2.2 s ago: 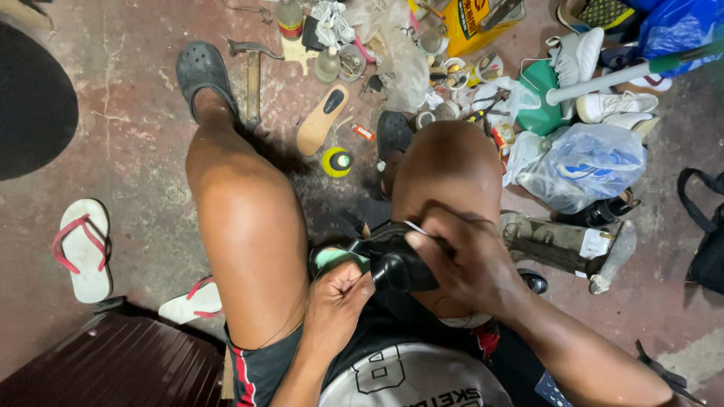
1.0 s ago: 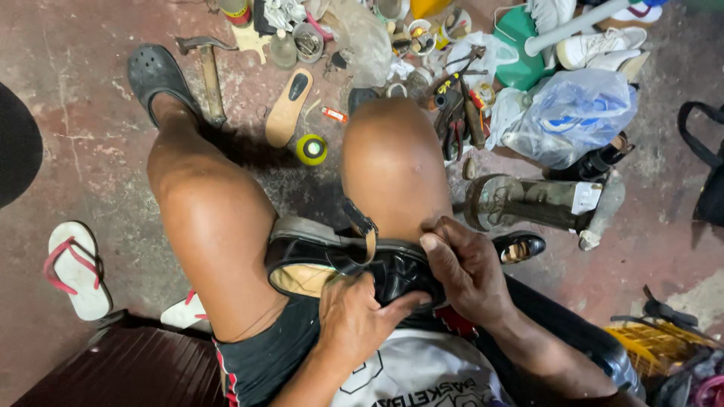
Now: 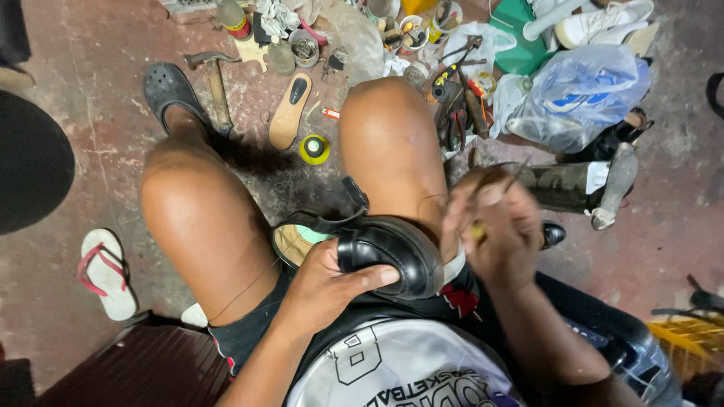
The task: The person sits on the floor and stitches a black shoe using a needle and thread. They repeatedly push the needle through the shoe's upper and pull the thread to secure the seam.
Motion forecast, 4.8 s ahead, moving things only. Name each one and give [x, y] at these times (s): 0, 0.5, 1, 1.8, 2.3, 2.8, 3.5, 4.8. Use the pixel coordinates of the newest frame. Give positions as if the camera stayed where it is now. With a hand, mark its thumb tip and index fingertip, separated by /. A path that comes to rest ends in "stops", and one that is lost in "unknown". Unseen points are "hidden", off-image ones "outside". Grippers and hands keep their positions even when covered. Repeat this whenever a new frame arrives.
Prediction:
black leather strap shoe: [360, 251] [345, 230] [339, 227] [332, 220] [335, 221] [334, 224] [334, 219] [341, 223]
stitching awl needle: [489, 215] [482, 227] [427, 253] [415, 240] [435, 238] [437, 235] [414, 237] [428, 230]
black thread: [243, 294] [440, 208] [443, 208] [443, 208] [239, 268] [221, 277] [221, 278] [231, 275]
left hand: [393, 275]/[397, 262] [377, 263]/[377, 249] [381, 263]/[378, 253] [392, 250]/[385, 243] [190, 305]/[204, 306] [310, 290]/[295, 286] [337, 244]/[330, 246] [336, 254]/[331, 259]
right hand: [490, 193]/[470, 211] [501, 236]/[480, 214] [464, 273]/[439, 245] [431, 254]/[424, 238] [428, 238]/[439, 232] [437, 241]/[434, 232] [426, 243]/[429, 235] [428, 244]/[437, 216]

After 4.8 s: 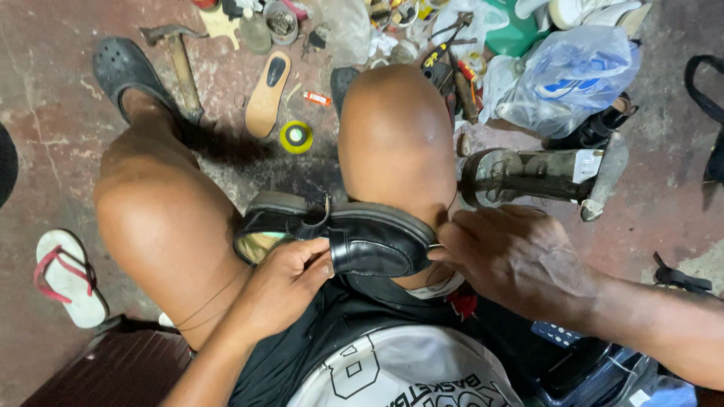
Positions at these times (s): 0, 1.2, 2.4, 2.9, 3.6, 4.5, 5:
black leather strap shoe: [337, 235] [331, 230] [329, 241] [335, 248] [337, 243] [343, 252] [340, 254]
stitching awl needle: [437, 245] [453, 269] [457, 264] [455, 260] [453, 254] [441, 263] [435, 268]
black thread: [213, 301] [229, 295] [217, 295] [220, 296] [195, 310] [218, 298] [223, 291]
left hand: [330, 267]/[326, 272] [390, 265]/[390, 236] [450, 303]/[407, 193] [301, 304]/[288, 301] [284, 297]/[289, 268] [322, 270]/[294, 278] [326, 274]/[329, 273]
right hand: [437, 261]/[447, 230] [422, 290]/[423, 237] [490, 270]/[472, 255] [401, 312]/[419, 252] [410, 274]/[427, 233] [419, 315]/[420, 228] [416, 317]/[430, 247]

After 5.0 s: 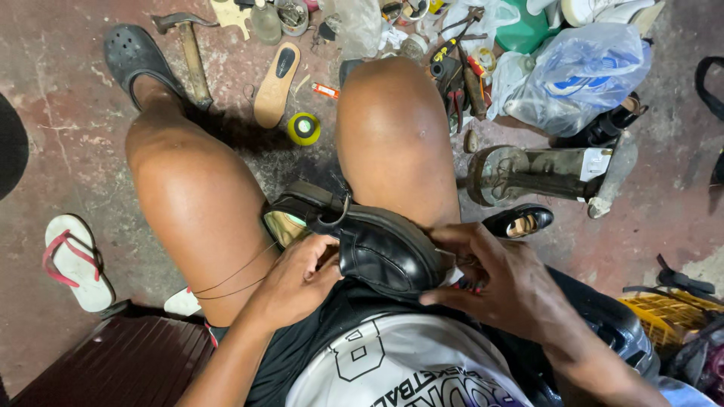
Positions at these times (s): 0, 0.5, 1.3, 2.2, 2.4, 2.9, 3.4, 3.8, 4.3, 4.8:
black leather strap shoe: [353, 240] [340, 227] [342, 240] [349, 240] [348, 240] [346, 232] [342, 231] [339, 226] [348, 227] [343, 233]
stitching awl needle: [448, 254] [392, 219] [446, 219] [433, 274] [433, 275] [435, 262] [433, 261] [440, 255] [449, 248] [455, 242]
black thread: [235, 275] [234, 276] [238, 276] [235, 277] [235, 277] [235, 277] [235, 277] [235, 277] [227, 275] [218, 272]
left hand: [338, 259]/[341, 258] [336, 251]/[317, 259] [353, 269]/[360, 260] [391, 285]/[381, 274] [392, 286]/[384, 275] [403, 275]/[385, 260] [400, 282]/[358, 276] [406, 271]/[371, 267] [204, 300]/[220, 296] [316, 303]/[298, 284]
right hand: [429, 301]/[444, 234] [388, 222]/[405, 228] [431, 229]/[440, 252] [472, 289]/[452, 267] [473, 291]/[449, 268] [486, 295]/[455, 254] [467, 285]/[449, 258] [445, 264]/[446, 265] [448, 252]/[458, 245] [450, 249]/[459, 242]

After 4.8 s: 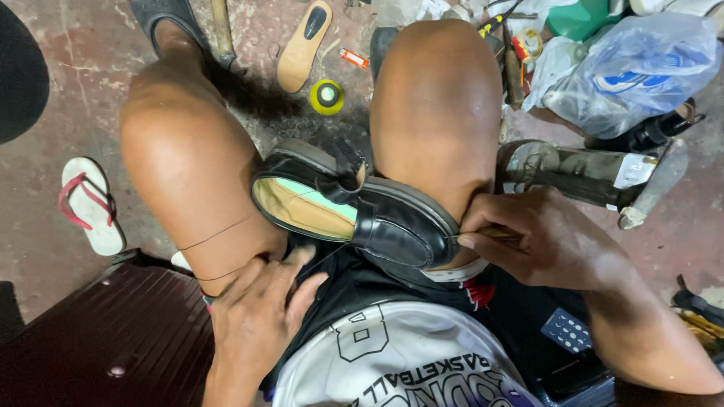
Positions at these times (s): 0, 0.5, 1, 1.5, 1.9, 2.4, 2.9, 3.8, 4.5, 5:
stitching awl needle: [475, 235] [472, 238] hidden hidden hidden hidden hidden [479, 264] [456, 263] hidden
black thread: [221, 234] [222, 235] [225, 230] [214, 236] [219, 237] [234, 229] [243, 221] [243, 218] [237, 221] [234, 219]
left hand: [318, 279]/[302, 257] [332, 221]/[333, 221] [357, 238]/[362, 239] [357, 245]/[372, 241] [356, 248]/[352, 249] [360, 228]/[359, 240] [434, 303]/[415, 271] [444, 296]/[453, 197] [443, 288]/[427, 182] [306, 275]/[277, 304]
right hand: [468, 242]/[479, 236] [480, 245]/[481, 236] [477, 263]/[460, 237] [452, 262]/[447, 246] [470, 276]/[455, 248] [474, 244]/[533, 210] [487, 264]/[539, 255] [451, 279]/[460, 270] [485, 270]/[475, 246] [405, 272]/[429, 229]

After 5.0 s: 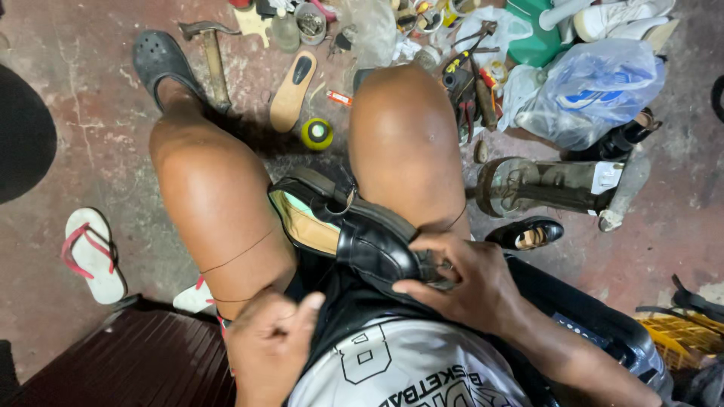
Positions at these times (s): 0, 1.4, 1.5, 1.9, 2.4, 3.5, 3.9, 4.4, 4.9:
black leather strap shoe: [348, 228] [361, 240] [359, 239] [360, 239] [353, 239] [350, 240] [352, 237] [355, 232] [356, 230]
stitching awl needle: hidden [473, 253] [469, 251] [440, 257] [446, 258] [449, 262] [450, 264] [441, 235] [433, 280]
black thread: [240, 253] [226, 269] [224, 267] [235, 263] [234, 263] [233, 254] [250, 256] stops
left hand: [310, 301]/[285, 331] [354, 265]/[350, 261] [346, 251]/[346, 244] [347, 252]/[330, 268] [341, 263]/[338, 270] [367, 279]/[352, 275] [392, 294]/[389, 281] [395, 267]/[396, 255] [406, 271]/[406, 262]
right hand: [403, 288]/[421, 245] [433, 275]/[450, 231] [431, 274]/[448, 232] [439, 298]/[445, 218] [443, 290]/[450, 255] [451, 214]/[445, 230] [426, 278]/[424, 244] [460, 241]/[454, 232] [474, 295]/[451, 268]

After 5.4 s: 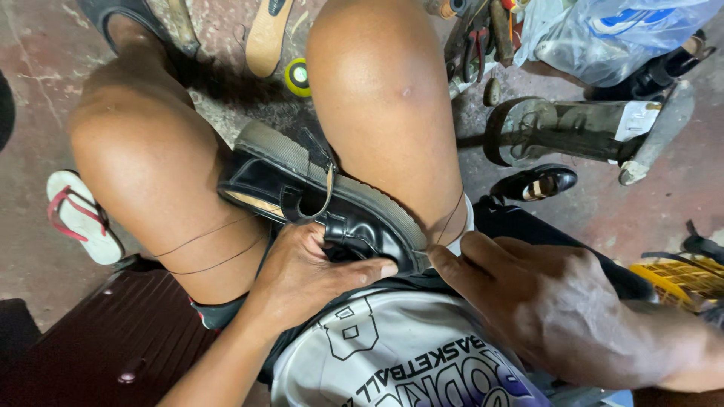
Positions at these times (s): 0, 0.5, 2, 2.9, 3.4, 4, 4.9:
black leather strap shoe: [325, 201] [322, 202] [325, 202] [318, 202] [323, 208] [327, 209] [315, 218]
stitching awl needle: [423, 252] [419, 249] [453, 226] hidden hidden hidden [456, 272]
black thread: [198, 236] [198, 236] [173, 228] [176, 235] [181, 233] [177, 228] [190, 240]
left hand: [377, 266]/[355, 259] [389, 260]/[368, 267] [220, 263]/[231, 268] [333, 237]/[327, 242] [332, 240]/[329, 245] [322, 226]/[331, 224] [375, 277]/[377, 251]
right hand: [477, 299]/[440, 250] [467, 275]/[434, 242] [444, 237]/[448, 226] [425, 247]/[415, 231] [438, 266]/[429, 251] [443, 243]/[508, 220] [425, 316]/[425, 248]

